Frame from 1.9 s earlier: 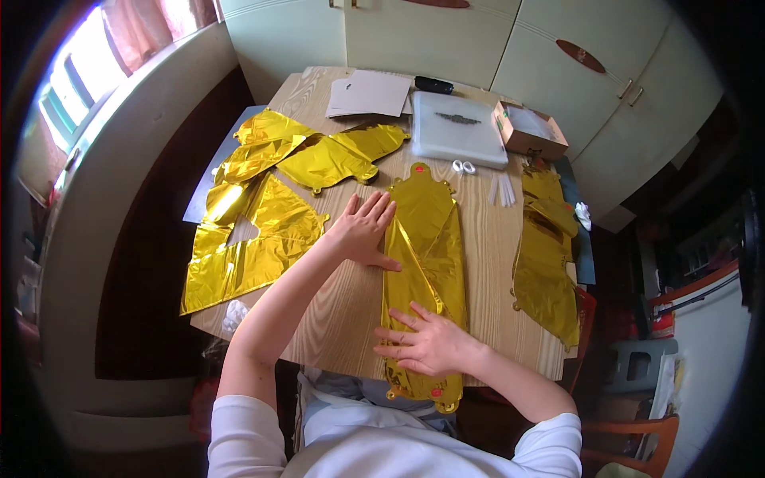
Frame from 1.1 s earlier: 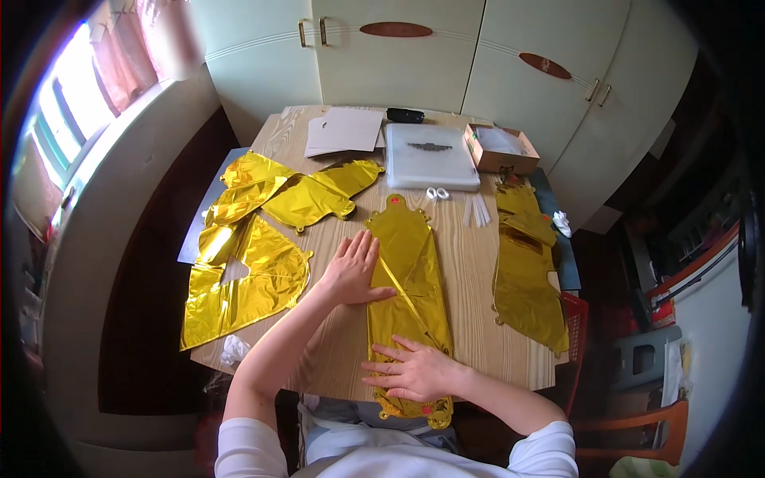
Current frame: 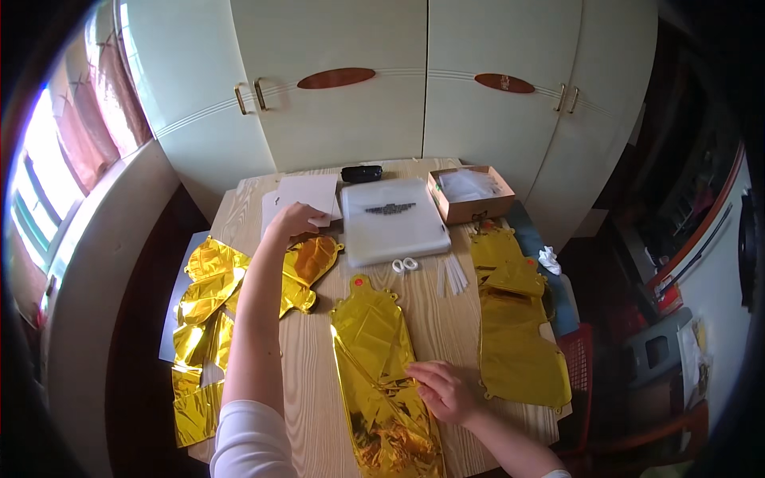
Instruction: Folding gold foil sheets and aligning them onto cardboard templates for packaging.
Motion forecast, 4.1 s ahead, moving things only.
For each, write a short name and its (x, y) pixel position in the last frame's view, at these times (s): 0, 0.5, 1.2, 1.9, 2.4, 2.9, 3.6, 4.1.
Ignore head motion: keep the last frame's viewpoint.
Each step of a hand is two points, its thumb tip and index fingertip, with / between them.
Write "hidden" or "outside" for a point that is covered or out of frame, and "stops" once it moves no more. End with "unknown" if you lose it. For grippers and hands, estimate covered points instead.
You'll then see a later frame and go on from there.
cardboard sheet with hang slot: (308, 197) (307, 196) (334, 196) (378, 374) (376, 379) stops
left hand: (317, 232)/(325, 214) (320, 223)/(323, 216) (292, 215)/(292, 213) (323, 402)/(324, 401) (366, 401)/(378, 378) (373, 403)/(389, 383) stops
right hand: (418, 388)/(409, 371) (416, 389)/(412, 370) (420, 382)/(416, 365) (430, 374)/(432, 343) (424, 379)/(423, 356) (412, 391)/(404, 371) stops

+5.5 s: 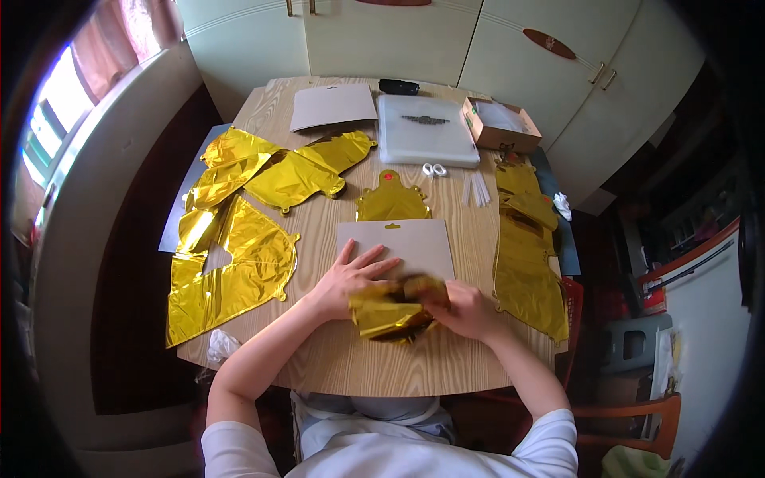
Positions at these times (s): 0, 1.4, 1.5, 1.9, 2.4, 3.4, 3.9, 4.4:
long folded gold foil balloon with red valves: (394, 308) (392, 323) (394, 324) (394, 324) (397, 311) stops
left hand: (381, 304)/(398, 281) (356, 371)/(352, 354) (364, 368)/(353, 358) (360, 357)/(353, 355) (377, 365)/(374, 347) (373, 393)/(356, 359) (361, 373)/(350, 367) (347, 371)/(337, 363)
right hand: (428, 310)/(428, 299) (425, 348)/(436, 339) (425, 348)/(436, 339) (424, 345)/(435, 337) (425, 341)/(429, 315) stops

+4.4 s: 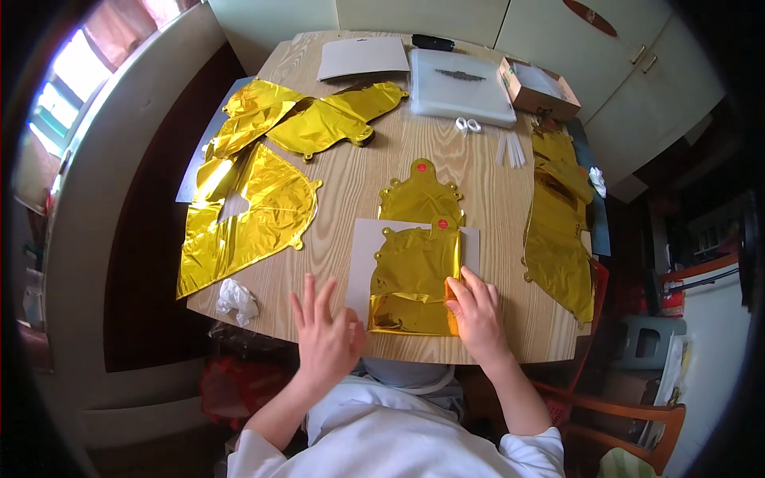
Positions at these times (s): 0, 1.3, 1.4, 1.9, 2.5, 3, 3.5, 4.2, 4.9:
cardboard sheet with hang slot: (361, 265) (361, 265) (361, 265) (361, 265) (361, 265) (359, 265) (357, 277) stops
left hand: (360, 329)/(350, 320) (424, 395)/(414, 342) (421, 390)/(410, 338) (385, 347)/(365, 297) (372, 330)/(363, 298) (372, 335)/(363, 304) (364, 340)/(359, 317) (424, 386)/(433, 335) (424, 385)/(429, 330)
right hand: (449, 303)/(453, 278) (450, 302)/(452, 278) (449, 303)/(452, 278) (448, 303)/(452, 279) (449, 302)/(452, 278) (440, 329)/(469, 274) (438, 350)/(468, 288) (442, 338)/(467, 287) (444, 341)/(466, 287)

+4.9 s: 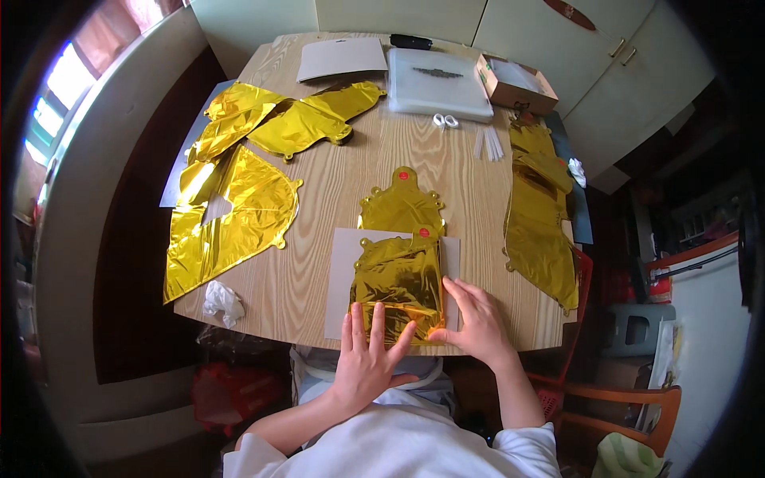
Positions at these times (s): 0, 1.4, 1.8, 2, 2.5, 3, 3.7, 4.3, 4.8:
cardboard sheet with hang slot: (342, 278) (342, 278) (346, 278) (400, 275) (508, 178) (481, 202) stops
right hand: (430, 333)/(448, 279) (426, 269)/(440, 233) (447, 242)/(456, 232) (456, 236)/(453, 228) (576, 178)/(573, 171) (427, 218)/(431, 216) (362, 238)/(373, 235) (347, 267)/(360, 220) (353, 247)/(370, 187)

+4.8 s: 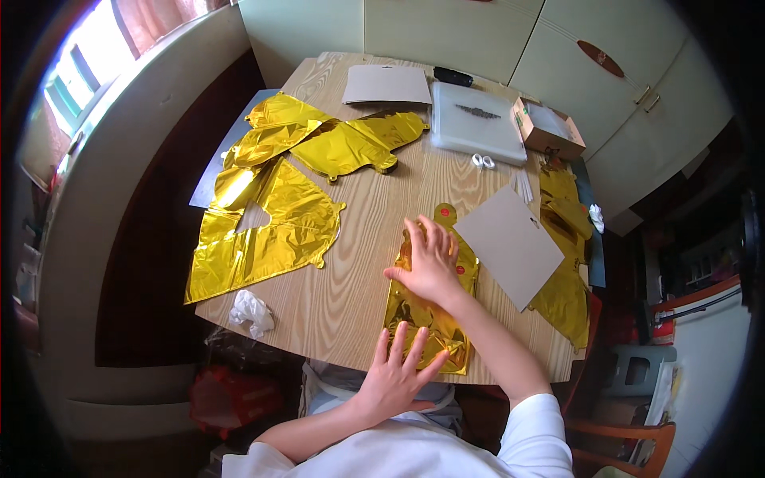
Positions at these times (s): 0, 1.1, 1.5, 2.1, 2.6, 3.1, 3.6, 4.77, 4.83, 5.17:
cardboard sheet with hang slot: (510, 245) (501, 246) (509, 246) (509, 246) (509, 246) (504, 243) (473, 317) (438, 344) stops
left hand: (432, 405)/(447, 352) (429, 403)/(441, 353) (431, 402)/(439, 352) (425, 403)/(438, 352) (426, 400)/(440, 350) (437, 401)/(443, 349) (405, 406)/(380, 364) (433, 376)/(441, 331) (434, 374)/(442, 329) (437, 372)/(443, 328)
right hand: (386, 273)/(409, 218) (516, 241)/(531, 220) (471, 281)/(479, 251) (430, 325)/(455, 284) (479, 263)/(490, 223) (515, 241)/(535, 221) (498, 253)/(487, 241) (457, 291)/(456, 272) (458, 291)/(457, 272) (457, 274)/(469, 241)

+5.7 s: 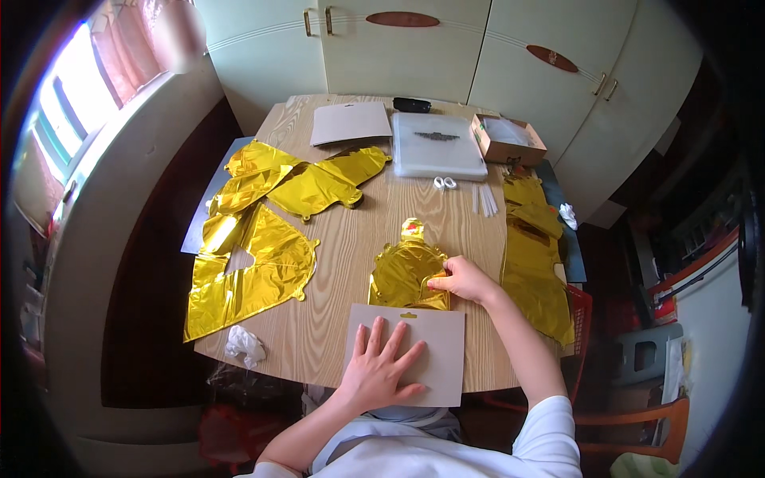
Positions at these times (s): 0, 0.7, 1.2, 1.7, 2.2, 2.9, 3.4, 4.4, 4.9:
long folded gold foil balloon with red valves: (409, 280) (405, 282) (400, 336) (407, 332) (415, 335) stops
right hand: (426, 286)/(430, 274) (427, 297)/(428, 284) (433, 341)/(423, 334) (430, 344)/(422, 339) (426, 349)/(422, 343) (418, 347)/(427, 309) (421, 348)/(429, 310) (403, 408)/(406, 387) (411, 398)/(419, 362)

